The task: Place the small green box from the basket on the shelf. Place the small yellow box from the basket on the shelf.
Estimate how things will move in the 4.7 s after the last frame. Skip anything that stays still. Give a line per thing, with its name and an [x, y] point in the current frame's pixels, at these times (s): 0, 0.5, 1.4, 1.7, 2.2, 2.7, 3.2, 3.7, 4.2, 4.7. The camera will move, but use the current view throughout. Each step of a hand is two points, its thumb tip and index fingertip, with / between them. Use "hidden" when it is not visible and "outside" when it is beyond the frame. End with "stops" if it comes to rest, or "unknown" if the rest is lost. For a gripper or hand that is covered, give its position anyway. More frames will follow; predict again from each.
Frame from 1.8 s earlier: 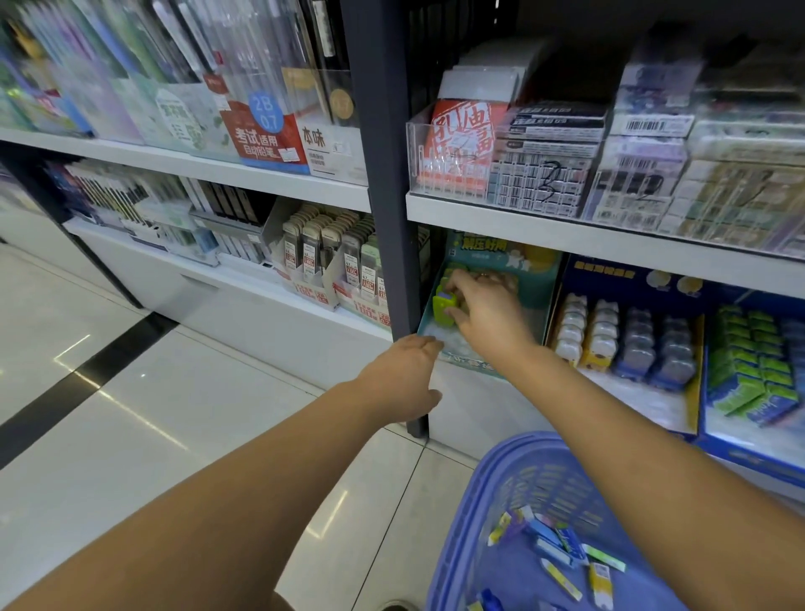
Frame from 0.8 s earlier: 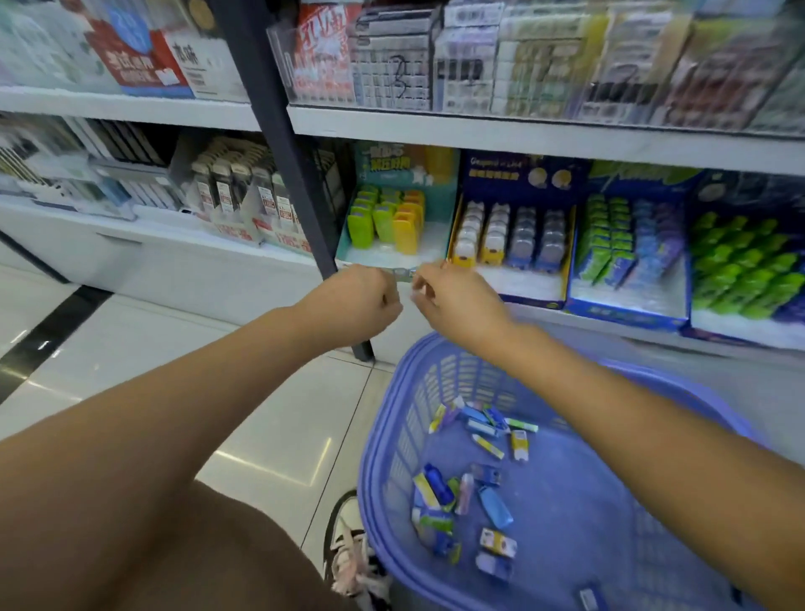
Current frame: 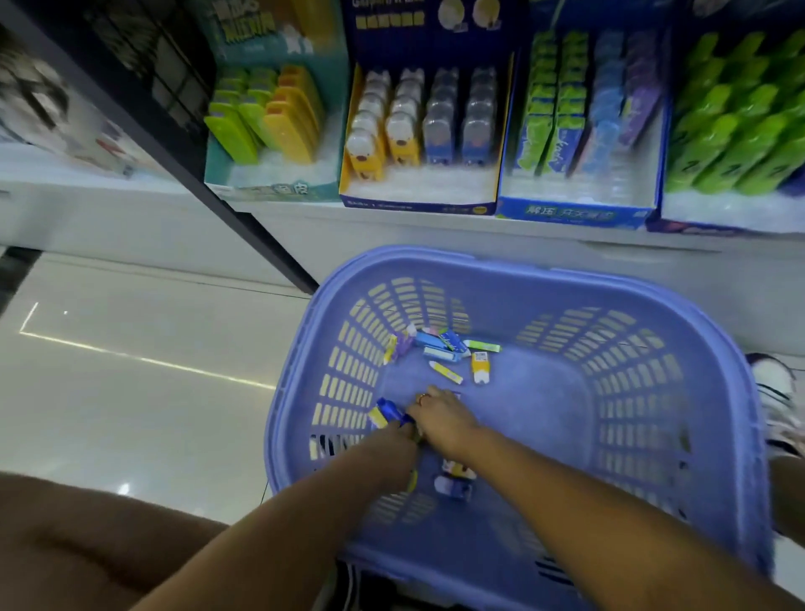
small green box: hidden [468, 421] [417, 285] [289, 147] [260, 138] [251, 139] stops
small yellow box: hidden hidden [333, 275] [187, 208] [159, 220] [177, 199] [243, 124] [278, 147] [277, 156] [282, 156]
left hand: [403, 467]/[400, 453] [419, 476]/[412, 462] [348, 264]/[332, 285] [197, 193]/[222, 203] [142, 197]/[198, 220] [173, 187]/[202, 195] [257, 188]/[238, 141] [274, 227]/[266, 167] [280, 212]/[272, 155] [254, 162]/[234, 80]
right hand: [423, 416]/[419, 409] [483, 429]/[489, 424] [414, 277]/[396, 250] [290, 145]/[280, 104] [258, 133]/[252, 109] [243, 118]/[254, 108] [240, 118]/[243, 82] [284, 141]/[273, 114] [273, 135]/[287, 131] [252, 105]/[247, 88]

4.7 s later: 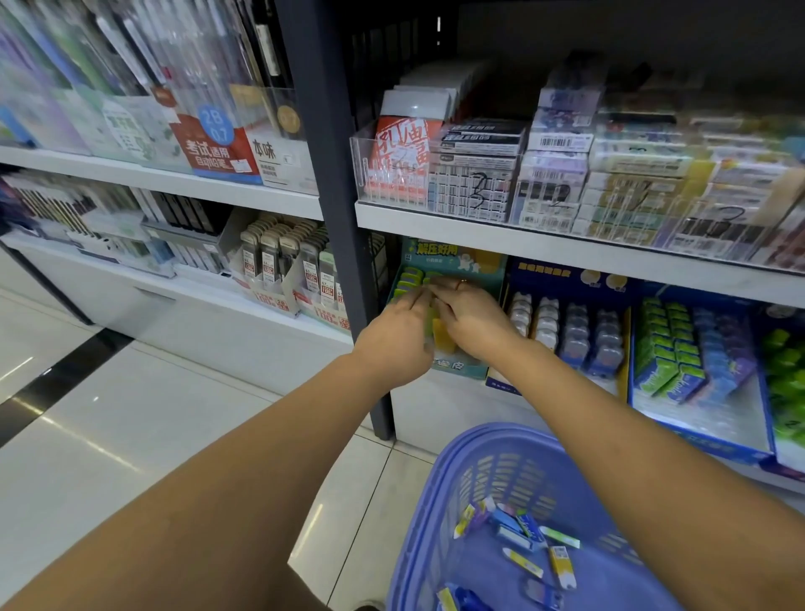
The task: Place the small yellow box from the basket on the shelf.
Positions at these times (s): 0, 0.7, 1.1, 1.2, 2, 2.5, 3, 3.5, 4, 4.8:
small yellow box: outside outside outside outside outside [480, 578] [459, 531] [443, 486] [480, 430] [415, 381]
small light blue box: hidden hidden hidden hidden [454, 604] [454, 604] outside [499, 554] [526, 420] [481, 295]
left hand: [428, 338]/[429, 281] [474, 390]/[450, 401] outside outside outside [491, 579]/[487, 561] [468, 509]/[459, 516] [480, 449]/[477, 482] [503, 385]/[517, 409] [430, 379]/[435, 367]
right hand: [433, 297]/[423, 282] [482, 337]/[498, 355] outside outside outside [493, 593]/[483, 577] outside [492, 547]/[495, 557] [528, 418]/[510, 398] [491, 284]/[482, 274]

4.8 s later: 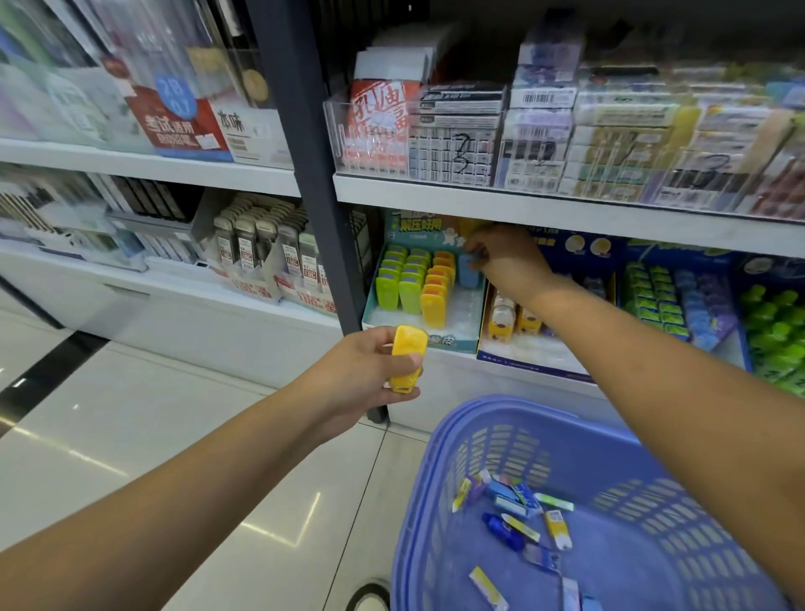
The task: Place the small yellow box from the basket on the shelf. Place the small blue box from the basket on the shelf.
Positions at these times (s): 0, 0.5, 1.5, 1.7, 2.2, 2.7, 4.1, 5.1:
small yellow box: [406, 358] [407, 342] [431, 319] stops
small light blue box: [591, 605] [591, 605] [591, 605] [591, 605] [591, 605] [591, 605] hidden [568, 470]
small light blue box: [509, 506] [509, 506] [509, 506] [509, 506] [509, 506] [509, 506] [509, 506] [505, 451]
left hand: [422, 355]/[426, 343] [419, 346]/[421, 330] [414, 359]/[416, 317] [416, 357]/[417, 317] [417, 345]/[416, 328] [419, 344]/[417, 335] [499, 516]/[508, 483] [521, 437]/[512, 453]
right hand: [477, 258]/[467, 248] [474, 257]/[478, 263] [435, 311]/[432, 299] [430, 311]/[422, 299] [431, 311]/[427, 303] [431, 306]/[430, 305] [574, 591]/[560, 566] [564, 459]/[559, 449]

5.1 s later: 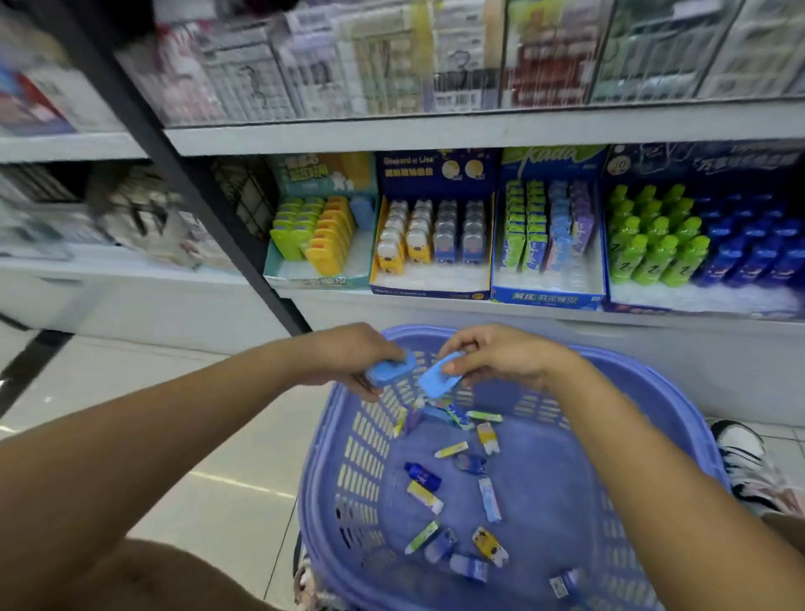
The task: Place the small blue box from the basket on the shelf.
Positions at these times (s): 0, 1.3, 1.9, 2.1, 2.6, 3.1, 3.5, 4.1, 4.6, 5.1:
small light blue box: [441, 375] [363, 222] [355, 221] stops
small light blue box: [391, 369] [294, 275] [296, 261] [321, 270] [350, 244] [358, 231] stops
small blue bottle with clear cap: [470, 464] [470, 464] [470, 464] [470, 464] [470, 464] [470, 464] [470, 464] [470, 464] [470, 464] [490, 460]
left hand: [404, 355]/[399, 370] [291, 276]/[303, 277] [293, 262]/[293, 252] [319, 280]/[307, 257] [315, 260]/[314, 219] [323, 302]/[320, 237] [324, 295]/[320, 235] [390, 368]/[397, 360] [442, 509]/[454, 493] [455, 545]/[457, 528]
right hand: [443, 368]/[437, 360] [361, 213]/[358, 201] [348, 222]/[336, 197] [323, 240]/[307, 245] [336, 233]/[333, 217] [354, 225]/[352, 211] [366, 216]/[365, 199] [429, 367]/[439, 371] [469, 464]/[470, 452] [480, 466]/[499, 459]

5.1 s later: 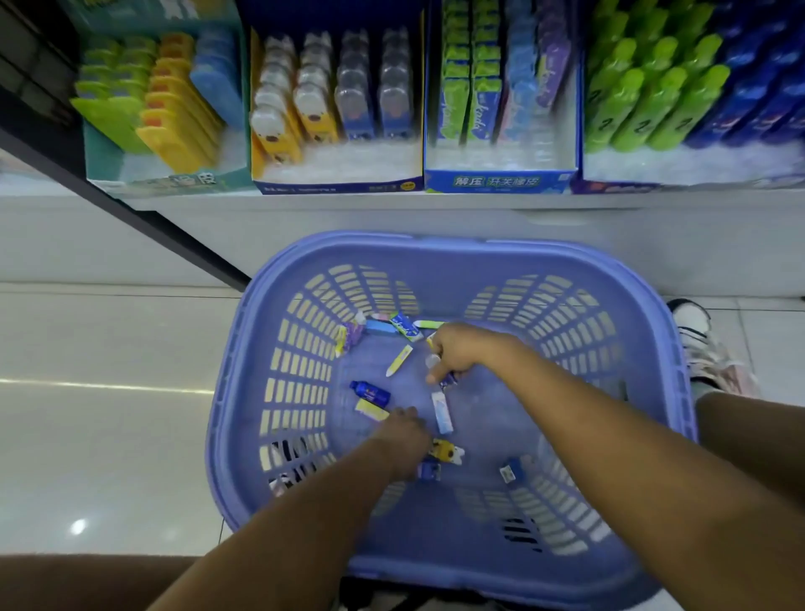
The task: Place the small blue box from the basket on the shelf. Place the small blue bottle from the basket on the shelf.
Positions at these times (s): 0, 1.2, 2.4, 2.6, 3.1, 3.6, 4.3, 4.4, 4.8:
small blue bottle with clear cap: [441, 373] [398, 119] hidden hidden hidden [395, 131] stops
small blue bottle with clear cap: [428, 470] [245, 173] [356, 124] [360, 133] stops
small yellow bottle with white cap: [438, 346] [438, 346] [438, 346] [438, 346] [438, 346] [438, 346] [465, 353] [464, 341] [420, 312]
small yellow bottle with white cap: [447, 451] [447, 451] [447, 451] [447, 451] [447, 451] [447, 451] [431, 451] [435, 435] [346, 349]
left hand: [410, 453]/[412, 436] [248, 171]/[257, 181] [338, 227]/[339, 151] [338, 235]/[342, 153] [338, 241]/[340, 167] [429, 425]/[445, 410] [424, 438]/[428, 423] [429, 430]/[425, 417] [370, 339]/[359, 364]
right hand: [431, 381]/[450, 372] [399, 111]/[405, 82] [349, 110]/[352, 86] [350, 112]/[355, 96] [349, 102]/[352, 83] [464, 365]/[456, 344] [461, 358]/[459, 340] [458, 347]/[456, 345] [424, 320]/[400, 307]

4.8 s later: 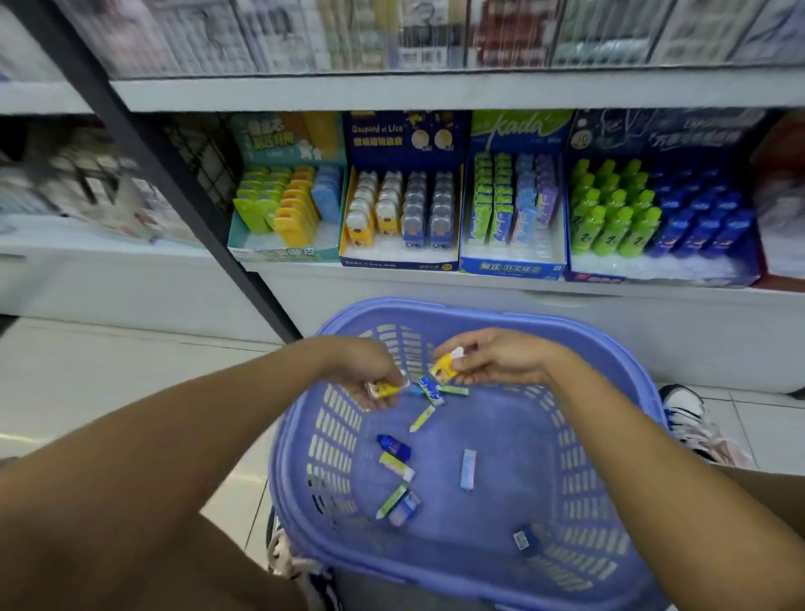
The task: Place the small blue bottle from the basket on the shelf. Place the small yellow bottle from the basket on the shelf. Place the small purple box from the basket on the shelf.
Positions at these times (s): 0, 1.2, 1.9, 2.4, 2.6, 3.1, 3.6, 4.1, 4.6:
small yellow bottle with white cap: [447, 365] [381, 228] hidden hidden hidden [385, 230] stops
small yellow bottle with white cap: [386, 387] [320, 241] [359, 229] [358, 241] stops
small purple and yellow box: [423, 418] [423, 418] [423, 418] [423, 418] [423, 418] [423, 418] [429, 428] [429, 380] [439, 257]
small purple and yellow box: [396, 466] [396, 466] [396, 466] [396, 466] [396, 466] [396, 466] [406, 476] [416, 436] [395, 310]
left hand: [407, 379]/[397, 397] [329, 222]/[335, 231] [342, 268]/[356, 232] [336, 296]/[360, 249] [337, 294]/[354, 255] [388, 427]/[393, 426] [394, 453]/[401, 444] [411, 434]/[398, 440] [407, 293]/[413, 328]
right hand: [451, 367]/[432, 356] [350, 198]/[359, 201] [354, 220]/[356, 209] [355, 228]/[359, 225] [358, 224]/[358, 218] [437, 396]/[423, 381] [431, 423]/[436, 429] [431, 384]/[430, 389] [440, 255]/[432, 241]

